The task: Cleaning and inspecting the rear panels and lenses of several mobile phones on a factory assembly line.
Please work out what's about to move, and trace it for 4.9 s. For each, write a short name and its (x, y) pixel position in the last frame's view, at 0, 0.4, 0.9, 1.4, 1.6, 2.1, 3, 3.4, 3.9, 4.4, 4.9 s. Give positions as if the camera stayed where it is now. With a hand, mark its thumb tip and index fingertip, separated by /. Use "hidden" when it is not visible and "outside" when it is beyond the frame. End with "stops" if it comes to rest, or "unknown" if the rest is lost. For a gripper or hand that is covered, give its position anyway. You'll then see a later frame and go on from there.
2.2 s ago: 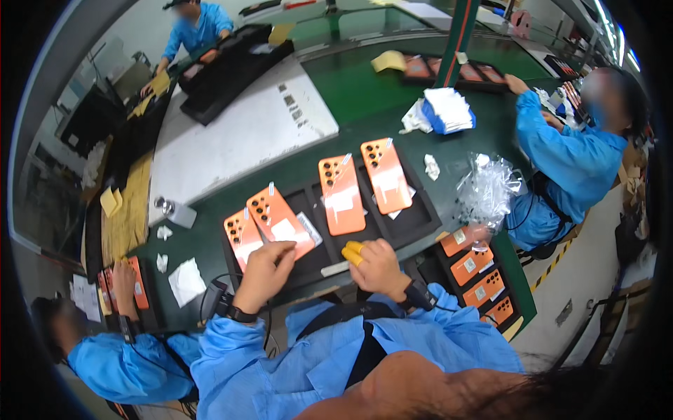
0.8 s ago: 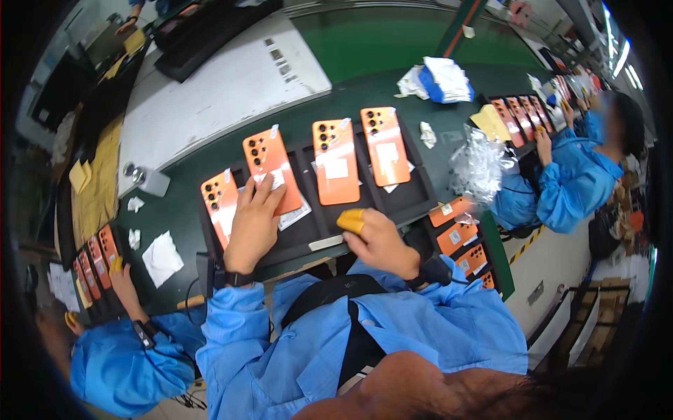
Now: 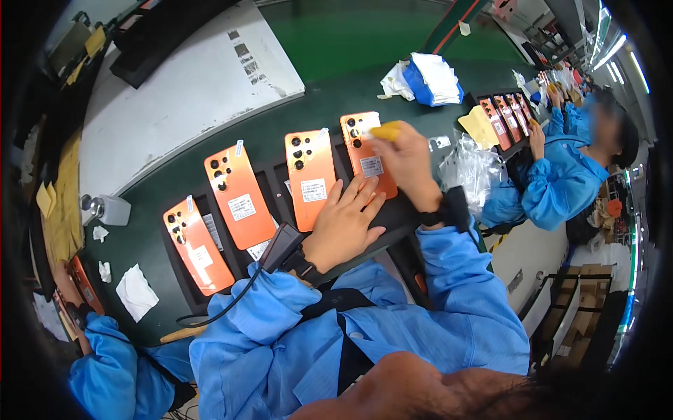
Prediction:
small crumpled white wipe: (367, 133) (346, 143) (339, 113) (354, 146) (341, 115) (366, 140) (369, 126) (347, 116) (337, 137) (296, 171) (294, 131)
left hand: (380, 229)/(383, 194) (385, 231)/(385, 196) (381, 231)/(382, 197) (381, 234)/(384, 198) (380, 231)/(381, 195) (384, 230)/(386, 195) (380, 231)/(383, 197) (379, 230)/(383, 196) (370, 236)/(370, 199) (341, 243)/(336, 211) (340, 242)/(336, 212)
right hand: (372, 142)/(376, 134) (361, 154)/(351, 144) (353, 129)/(344, 120) (361, 155)/(354, 146) (353, 129)/(344, 118) (371, 148)/(369, 141) (365, 141)/(362, 134) (357, 132)/(352, 127) (347, 147)/(339, 140) (313, 177)/(298, 170) (310, 144)/(301, 137)

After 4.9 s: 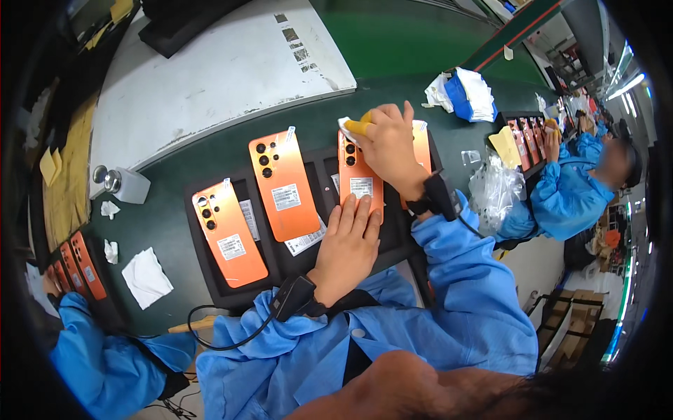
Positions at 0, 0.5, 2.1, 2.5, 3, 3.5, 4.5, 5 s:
small crumpled white wipe: (345, 126) (363, 150) (278, 133) (294, 157) (217, 213) (211, 218) (212, 173) (353, 111)
left hand: (375, 242)/(377, 212) (376, 239)/(378, 210) (318, 259)/(306, 225) (318, 257)/(306, 225) (289, 267)/(267, 237) (294, 269)/(273, 240) (288, 267)/(268, 239) (274, 262)/(261, 238)
right hand: (358, 141)/(350, 133) (364, 161)/(364, 155) (294, 150)/(287, 140) (298, 159)/(297, 150) (240, 215)/(228, 211) (233, 213)/(225, 208) (230, 187)/(233, 182) (361, 122)/(361, 117)

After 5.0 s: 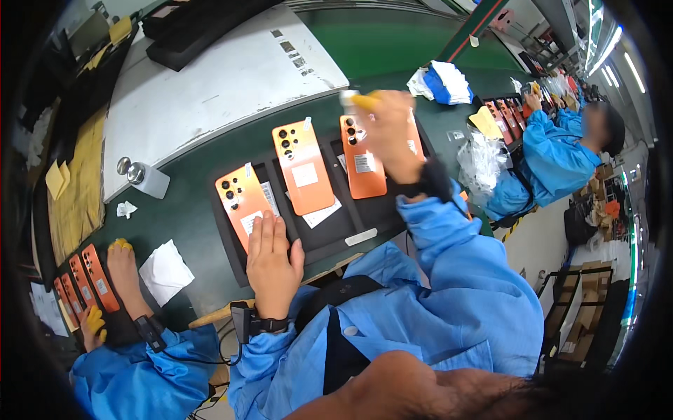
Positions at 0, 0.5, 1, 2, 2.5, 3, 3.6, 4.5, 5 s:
orange phone: (363, 157) (361, 153) (356, 142) (363, 153) (360, 153) (366, 157) (375, 173) stops
orange phone: (410, 142) (398, 138) (394, 129) (367, 154) (367, 153) (376, 162) (380, 170) (371, 170) (373, 171)
small crumpled white wipe: (348, 100) (444, 143) stops
left hand: (292, 243)/(278, 220) (376, 194)/(369, 158) (365, 169)/(335, 132) (362, 162)/(354, 141) (360, 164)/(340, 140) (365, 187)/(347, 134) (364, 199)/(355, 152) (357, 163)/(355, 150) (360, 161)/(358, 148)
right hand: (355, 109)/(354, 106) (392, 154)/(403, 131) (399, 150)/(402, 139) (375, 164)/(369, 149) (375, 161)/(376, 138) (388, 169)/(395, 134) (388, 184)/(385, 155) (380, 173)/(375, 151) (383, 172)/(379, 146)

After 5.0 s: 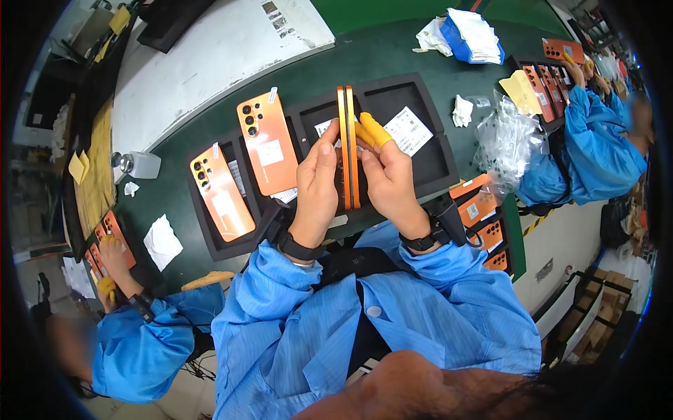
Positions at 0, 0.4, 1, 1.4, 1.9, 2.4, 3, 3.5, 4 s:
orange phone: (344, 148) (343, 115) (352, 148) (360, 154) (330, 183) (348, 138) (332, 92) (339, 117) (338, 118)
orange phone: (353, 147) (355, 114) (365, 146) (374, 154) (345, 195) (362, 140) (387, 89) (397, 95) (401, 102)
left hand: (325, 140)/(336, 119) (309, 154)/(331, 118) (315, 179)/(337, 141) (322, 176)/(341, 146) (320, 173)/(328, 152) (357, 156)/(344, 119) (361, 119)/(351, 89) (328, 144)/(320, 117) (255, 192)/(229, 171)
right hand: (366, 150)/(363, 117) (373, 147)/(376, 108) (378, 169)/(379, 131) (380, 167)/(384, 128) (352, 224)/(352, 193) (364, 144)/(366, 125) (380, 125)/(398, 92) (393, 125)/(406, 99) (273, 167)/(272, 132)

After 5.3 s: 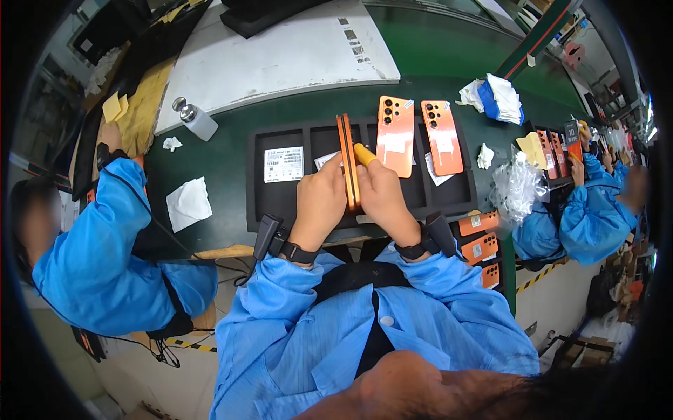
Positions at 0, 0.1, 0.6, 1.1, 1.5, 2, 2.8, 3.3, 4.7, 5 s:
orange phone: (345, 163) (346, 164) (349, 165) (347, 164) (344, 154) (345, 151) (342, 163) (339, 168) (336, 147) (338, 149)
orange phone: (353, 162) (354, 163) (356, 162) (355, 162) (353, 153) (355, 148) (350, 161) (348, 166) (345, 146) (347, 148)
left hand: (338, 171)/(340, 155) (339, 174)/(341, 155) (342, 183)/(341, 156) (340, 180)/(341, 156) (335, 167)/(340, 139) (337, 176)/(335, 158) (333, 178)/(313, 148) (331, 174)/(328, 146) (328, 168)/(323, 135) (330, 173)/(324, 138)
right hand: (358, 167)/(358, 157) (362, 168)/(358, 151) (365, 175)/(361, 153) (365, 174)/(361, 153) (361, 164)/(364, 135) (363, 177)/(369, 144) (362, 186)/(361, 159) (359, 177)/(356, 149) (363, 168)/(369, 131) (363, 169)/(363, 140)

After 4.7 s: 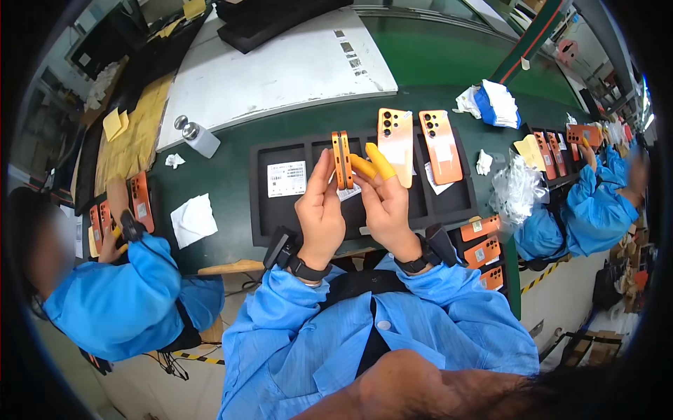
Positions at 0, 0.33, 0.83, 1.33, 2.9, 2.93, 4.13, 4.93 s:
orange phone: (338, 161) (340, 163) (346, 173) (345, 159) (285, 164) stops
orange phone: (347, 161) (349, 163) (357, 171) (356, 158) (340, 158) stops
clear protective film: hidden hidden hidden hidden hidden hidden (438, 153) (431, 230)
left hand: (331, 182)/(324, 150) (333, 186)/(326, 152) (357, 197)/(334, 148) (353, 214)/(362, 183) (274, 188)/(260, 168) (275, 191)/(260, 171) (427, 224)/(434, 180) (412, 251)/(415, 245)
right hand: (364, 180)/(369, 144) (365, 181)/(363, 153) (355, 186)/(364, 154) (356, 205)/(358, 186) (387, 157)/(397, 149) (409, 153)/(419, 145) (440, 149)/(443, 142) (454, 180)/(448, 162)

